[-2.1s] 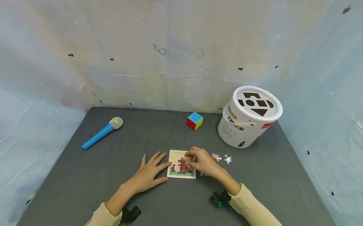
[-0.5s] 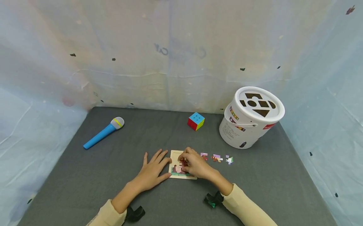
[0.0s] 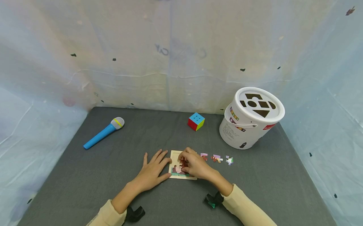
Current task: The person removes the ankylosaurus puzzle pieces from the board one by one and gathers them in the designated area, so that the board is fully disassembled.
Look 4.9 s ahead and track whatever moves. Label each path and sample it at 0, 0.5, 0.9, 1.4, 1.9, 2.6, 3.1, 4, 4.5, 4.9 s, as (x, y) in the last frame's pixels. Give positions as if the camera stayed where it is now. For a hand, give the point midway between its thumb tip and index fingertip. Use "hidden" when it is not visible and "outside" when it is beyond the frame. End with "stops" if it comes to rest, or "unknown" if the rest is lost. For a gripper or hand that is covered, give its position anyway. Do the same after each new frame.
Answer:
red-brown dinosaur body puzzle piece: (184, 163) (184, 162) (184, 161) (185, 162) (191, 162) (207, 164) (220, 174) stops
right hand: (178, 166) (178, 165) (177, 164) (179, 164) (186, 160) (203, 163) (215, 170) stops

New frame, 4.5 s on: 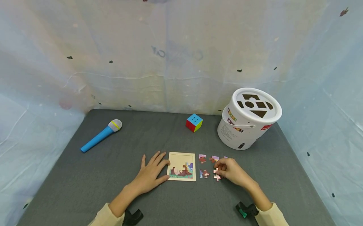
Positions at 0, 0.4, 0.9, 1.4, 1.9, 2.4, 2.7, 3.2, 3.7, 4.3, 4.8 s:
right hand: (213, 172) (214, 172) (214, 173) (206, 169) (186, 168) (182, 170) stops

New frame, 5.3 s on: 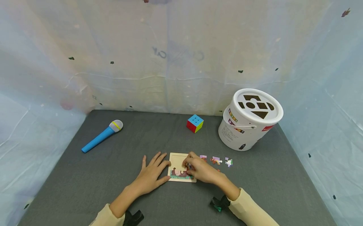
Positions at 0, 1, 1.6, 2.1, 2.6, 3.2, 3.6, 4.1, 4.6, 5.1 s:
blue and orange edge puzzle piece: (189, 167) (191, 166) (202, 167) (224, 170) (231, 175) stops
right hand: (182, 171) (186, 167) (197, 163) (220, 166) (228, 172) stops

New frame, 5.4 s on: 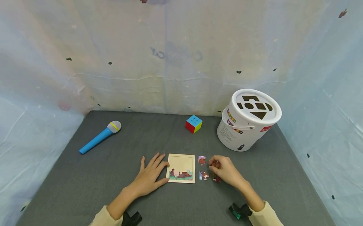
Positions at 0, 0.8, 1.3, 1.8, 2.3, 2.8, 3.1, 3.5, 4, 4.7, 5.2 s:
right hand: (207, 168) (169, 173) (170, 175) (170, 175) (169, 175) stops

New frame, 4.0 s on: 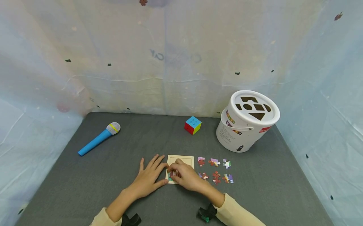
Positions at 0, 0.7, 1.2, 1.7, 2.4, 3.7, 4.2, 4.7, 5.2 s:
green and pink corner puzzle piece: (172, 176) (172, 176) (173, 177) (173, 176) (180, 174) (205, 193) stops
right hand: (167, 176) (166, 175) (167, 175) (168, 174) (177, 169) (201, 190) stops

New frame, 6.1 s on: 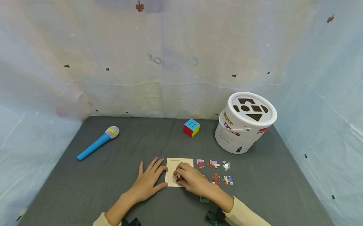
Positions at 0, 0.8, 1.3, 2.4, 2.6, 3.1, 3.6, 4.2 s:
pink, brown and green edge puzzle piece: (178, 179) (177, 179) (177, 179) (179, 178) (179, 178) (180, 180) (182, 181) (213, 187)
right hand: (173, 181) (173, 181) (173, 181) (173, 182) (173, 180) (174, 178) (177, 179) (207, 185)

